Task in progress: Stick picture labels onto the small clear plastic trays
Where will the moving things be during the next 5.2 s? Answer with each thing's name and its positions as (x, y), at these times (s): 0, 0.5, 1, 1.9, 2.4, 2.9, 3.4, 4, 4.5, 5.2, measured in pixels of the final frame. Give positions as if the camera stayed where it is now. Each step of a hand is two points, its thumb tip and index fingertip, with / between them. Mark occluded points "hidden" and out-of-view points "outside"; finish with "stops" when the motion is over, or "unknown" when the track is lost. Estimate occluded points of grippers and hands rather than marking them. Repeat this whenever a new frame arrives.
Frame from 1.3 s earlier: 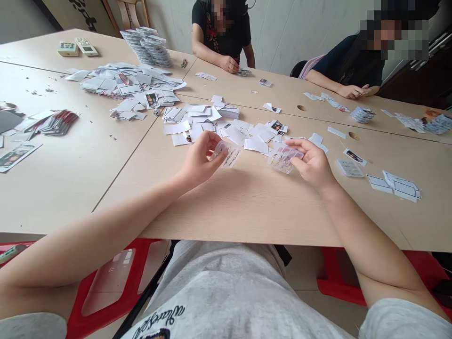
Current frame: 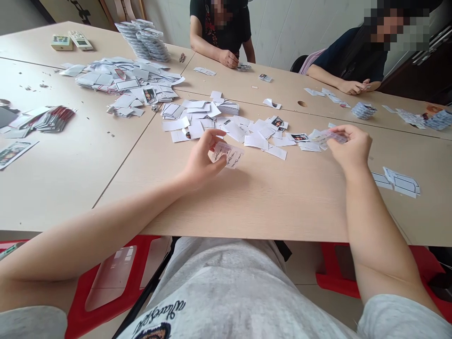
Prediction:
small clear plastic tray: (227, 154) (230, 161) (231, 164) stops
small clear plastic tray: (326, 138) (335, 140) (315, 164) stops
dark picture label: (187, 134) (187, 134) (187, 134) (187, 134) (187, 134) (196, 134) (231, 154) (239, 166) (241, 166) (246, 166)
white label backing paper: (196, 129) (196, 129) (196, 129) (196, 129) (196, 129) (200, 129) (224, 155) (241, 161) (239, 170) (242, 169)
left hand: (223, 158)/(226, 138) (226, 166)/(233, 162) (225, 170)/(230, 165) (210, 150)/(206, 135) (176, 137)/(187, 129) (201, 138)/(199, 141) (227, 162)/(224, 161) (233, 174)/(231, 174) stops
right hand: (330, 140)/(327, 132) (340, 142)/(338, 133) (321, 171)/(318, 172) (322, 171)/(326, 176) (320, 172)/(325, 176) (316, 170)/(315, 172) (255, 172)/(254, 173) (256, 166)/(255, 163) (258, 168)/(252, 169) (261, 165)/(256, 169)

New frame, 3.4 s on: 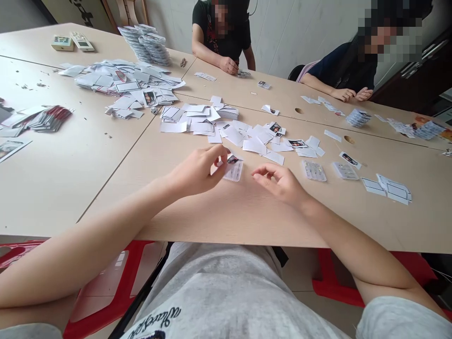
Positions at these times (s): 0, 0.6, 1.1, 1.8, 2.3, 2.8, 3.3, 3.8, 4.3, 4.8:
dark picture label: (232, 159) (240, 171) (242, 171) (247, 171) stops
white label backing paper: (225, 160) (242, 167) (240, 175) stops
white paper piece: hidden (250, 167) (250, 171) (254, 170) (255, 169) (256, 168) (257, 167) (259, 166) stops
left hand: (227, 166)/(224, 166) (233, 179)/(231, 179) (234, 178)/(233, 178) stops
right hand: (255, 177)/(253, 178) (255, 171)/(255, 168) (258, 174)/(251, 174) (261, 170)/(256, 174) (262, 167)/(256, 172) (263, 166)/(256, 169) (264, 165)/(257, 168) (266, 164)/(258, 166) stops

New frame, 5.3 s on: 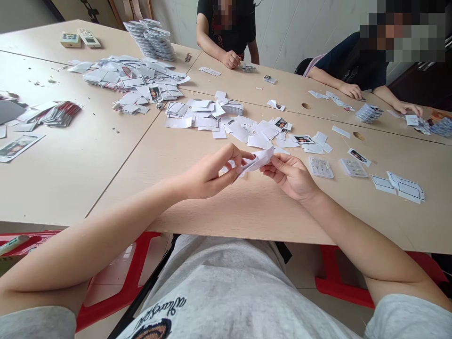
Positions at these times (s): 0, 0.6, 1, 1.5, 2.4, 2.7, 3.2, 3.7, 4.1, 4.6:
dark picture label: (249, 162) (249, 159) (251, 162) (250, 161) (249, 163) (250, 159) (248, 159) (246, 158) (252, 160) (255, 182)
white label backing paper: (246, 168) (246, 172) (248, 172) (246, 174) (249, 175) (250, 175) (253, 172) (255, 171) (256, 176) (249, 190)
white paper piece: (264, 156) (269, 149) (313, 119) (285, 145) stops
left hand: (241, 171)/(239, 172) (240, 170)/(241, 170) (239, 171)/(244, 170) (240, 170)/(244, 170) (244, 173)/(244, 174) (244, 168)/(245, 168) (245, 161)/(239, 163) (243, 157)/(238, 160) (243, 169)/(245, 167) (241, 184)/(256, 190)
right hand: (272, 157)/(265, 159) (283, 148)/(283, 151) (322, 128)/(313, 130) (294, 148)/(289, 149) (245, 183)/(247, 187) (251, 182)/(253, 188) (256, 180)/(262, 187) (257, 180)/(257, 185) (266, 174)/(256, 184) (262, 175)/(251, 171)

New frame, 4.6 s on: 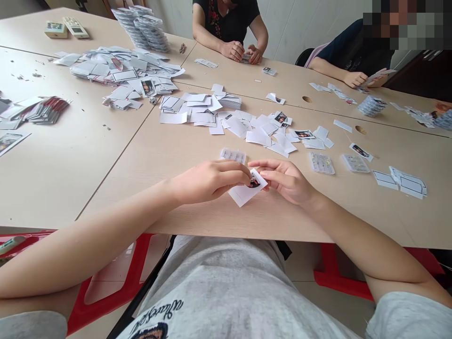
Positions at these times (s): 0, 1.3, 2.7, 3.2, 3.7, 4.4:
dark picture label: (253, 181) (249, 168) (243, 163) (241, 163) (238, 161) (237, 157)
white label backing paper: (246, 189) (248, 180) (248, 177) (249, 177) (249, 176) (276, 150)
left hand: (238, 183)/(254, 189) (248, 179)/(245, 180) (248, 164)/(240, 167) (249, 161)/(239, 164) (245, 156)/(237, 160) (244, 154)/(236, 162)
right hand: (260, 173)/(249, 168) (255, 180)/(257, 181) (258, 178)/(262, 178) (260, 176)/(263, 176) (261, 175)/(264, 175) (282, 150)/(285, 139)

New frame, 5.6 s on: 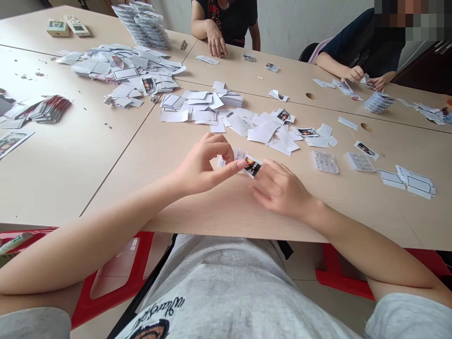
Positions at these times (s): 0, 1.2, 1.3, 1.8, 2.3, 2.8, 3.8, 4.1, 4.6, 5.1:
small clear plastic tray: (232, 160) (232, 160) (232, 160) (232, 160) (232, 160) (234, 160) (242, 176) (245, 178) (245, 176) (250, 175)
dark picture label: (251, 167) (243, 175) (246, 173) (250, 169) (252, 167) (266, 159) (251, 166) (250, 168) (245, 165) (246, 162)
left hand: (245, 164)/(231, 170) (248, 179)/(229, 183) (247, 177)/(229, 182) (245, 178)/(232, 182) (240, 172)/(228, 171) (234, 163)/(227, 149) (254, 176)/(238, 172) (245, 166)/(237, 170) (235, 160)/(233, 168) (239, 156)/(234, 161)
right hand: (256, 186)/(242, 172) (244, 188)/(252, 179) (248, 184)/(254, 177) (255, 171)/(252, 173) (262, 168)/(266, 176) (265, 161)/(263, 164) (251, 171)/(259, 179) (254, 167)/(259, 178) (252, 165)/(254, 175) (251, 164)/(253, 174)

